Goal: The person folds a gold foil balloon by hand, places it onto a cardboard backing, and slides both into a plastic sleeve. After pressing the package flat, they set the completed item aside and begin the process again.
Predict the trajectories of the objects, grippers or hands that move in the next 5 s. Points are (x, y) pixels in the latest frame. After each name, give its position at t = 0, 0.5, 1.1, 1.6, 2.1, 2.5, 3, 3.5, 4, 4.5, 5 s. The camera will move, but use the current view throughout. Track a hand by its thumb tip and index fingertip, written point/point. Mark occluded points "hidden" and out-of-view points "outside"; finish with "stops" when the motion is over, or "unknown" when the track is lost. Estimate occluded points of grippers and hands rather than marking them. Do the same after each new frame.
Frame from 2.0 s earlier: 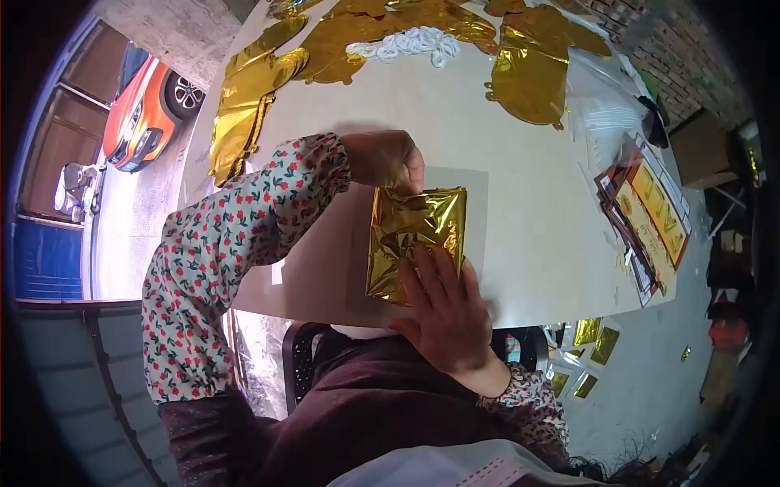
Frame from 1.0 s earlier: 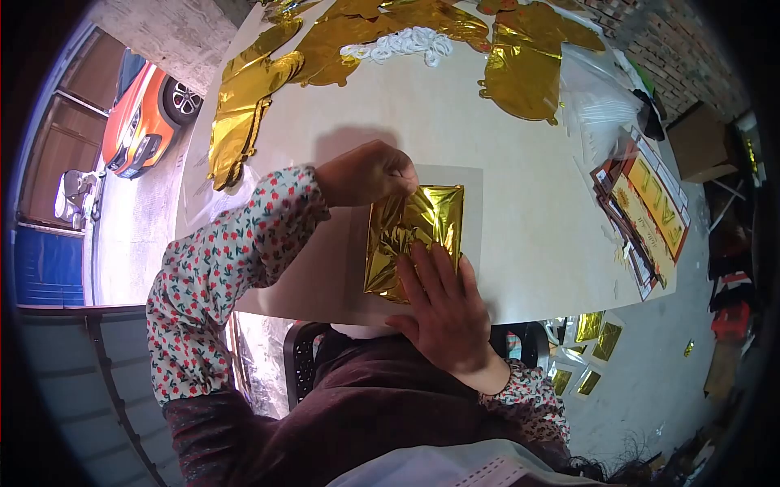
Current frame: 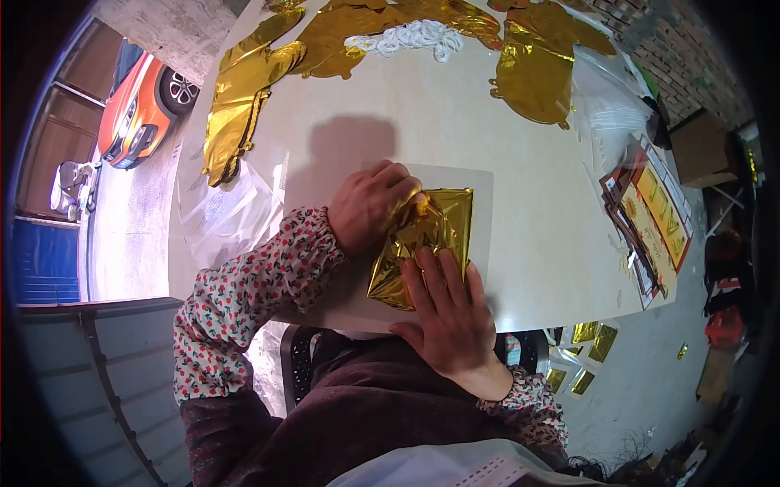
folded gold foil balloon: (420, 248) (423, 247) (425, 240) (422, 230) (418, 230) (413, 226) (409, 227) (405, 225) (405, 229) (400, 231) (400, 237)
left hand: (412, 206)/(414, 190) (424, 271)/(420, 204) (422, 294)/(420, 203) (419, 285)/(418, 207) (412, 284)/(415, 204) unknown

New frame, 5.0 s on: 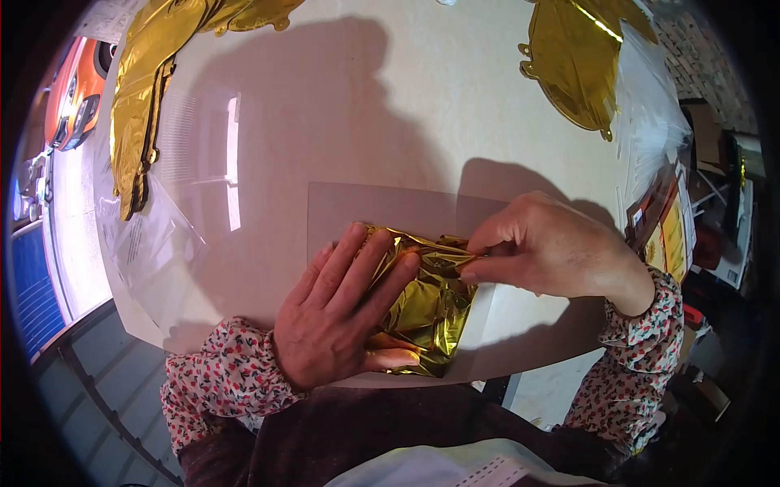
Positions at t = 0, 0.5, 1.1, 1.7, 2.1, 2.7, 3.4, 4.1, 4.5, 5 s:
folded gold foil balloon: (412, 300) (414, 300) (413, 303) (412, 308) (410, 310) (412, 312) (412, 316) (409, 320) stops
right hand: (472, 271)/(473, 266) (474, 252)/(478, 247) (474, 246)/(479, 233) (464, 253)/(471, 247) (466, 252)/(472, 247) (465, 251)/(473, 250) (467, 263)/(473, 255) (458, 264)/(459, 251) (452, 274)/(448, 262) (445, 283)/(453, 268)

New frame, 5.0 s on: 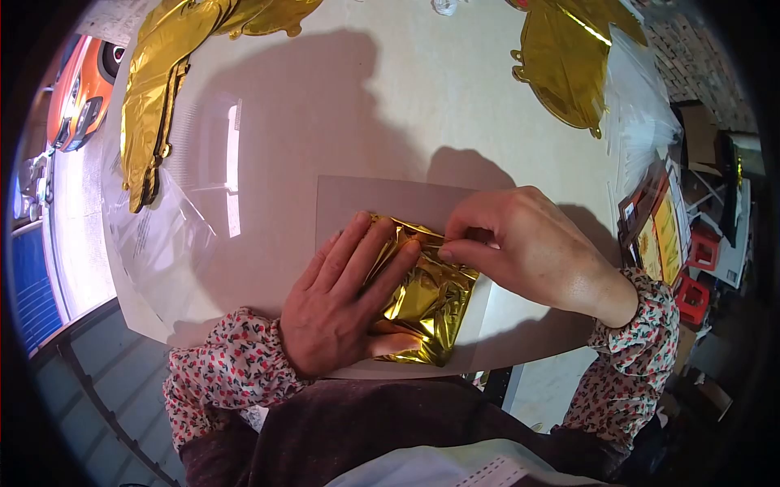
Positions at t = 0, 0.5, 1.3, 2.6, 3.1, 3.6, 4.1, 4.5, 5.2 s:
right hand: (453, 250)/(459, 238) (464, 238)/(468, 230) (476, 246)/(491, 227) (459, 237)/(465, 228) (467, 234)/(469, 199) (493, 235)/(496, 202) (431, 314)/(449, 225) (454, 291)/(489, 214) (402, 271)/(439, 198)

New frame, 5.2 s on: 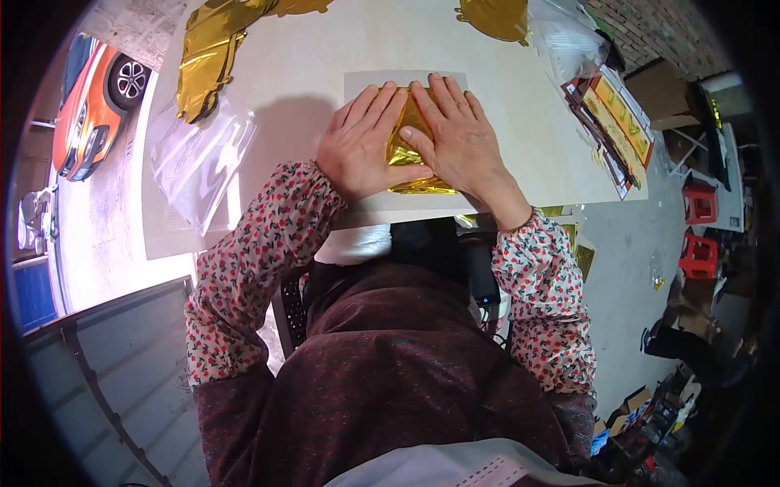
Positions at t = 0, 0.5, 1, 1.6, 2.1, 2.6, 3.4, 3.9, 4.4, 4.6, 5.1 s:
left hand: (421, 165)/(401, 94) (385, 135)/(393, 96) (384, 136)/(390, 93) (388, 187)/(395, 166) (383, 196)/(398, 180) (385, 196)/(400, 178) (389, 186)/(406, 167) (396, 182)/(409, 167) (407, 181)/(418, 165) (404, 187)/(413, 176) (408, 173)/(412, 163)
right hand: (402, 132)/(418, 83) (425, 113)/(433, 72) (400, 144)/(402, 90) (402, 146)/(393, 95) (398, 143)/(394, 93) unknown

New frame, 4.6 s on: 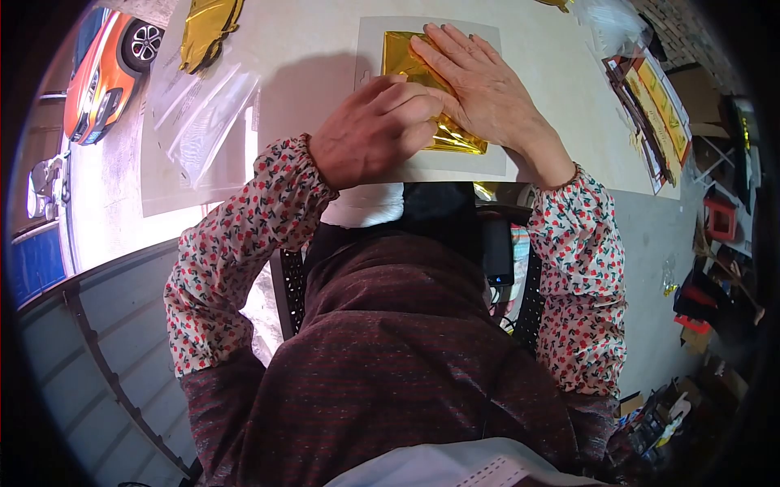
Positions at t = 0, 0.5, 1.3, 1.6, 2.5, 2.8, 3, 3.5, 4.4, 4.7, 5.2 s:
left hand: (414, 140)/(425, 129) (420, 125)/(425, 114) (402, 142)/(429, 125) (406, 126)/(434, 106) (403, 124)/(414, 120) (407, 147)/(417, 141) (409, 158)/(414, 146) (410, 146)/(425, 129) (415, 140)/(426, 127) (411, 146)/(435, 131) (399, 158)/(422, 136)

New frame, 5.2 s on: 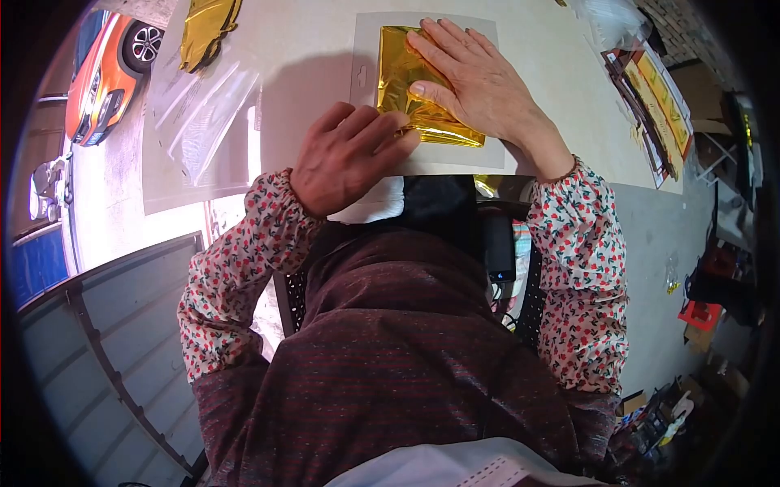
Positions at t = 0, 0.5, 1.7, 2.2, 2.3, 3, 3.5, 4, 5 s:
left hand: (386, 154)/(408, 132) (372, 148)/(387, 128) (423, 151)/(426, 138) (420, 147)/(435, 125) (418, 145)/(430, 125) (412, 153)/(433, 131) (397, 157)/(415, 134) (412, 146)/(424, 129) (409, 155)/(428, 135)

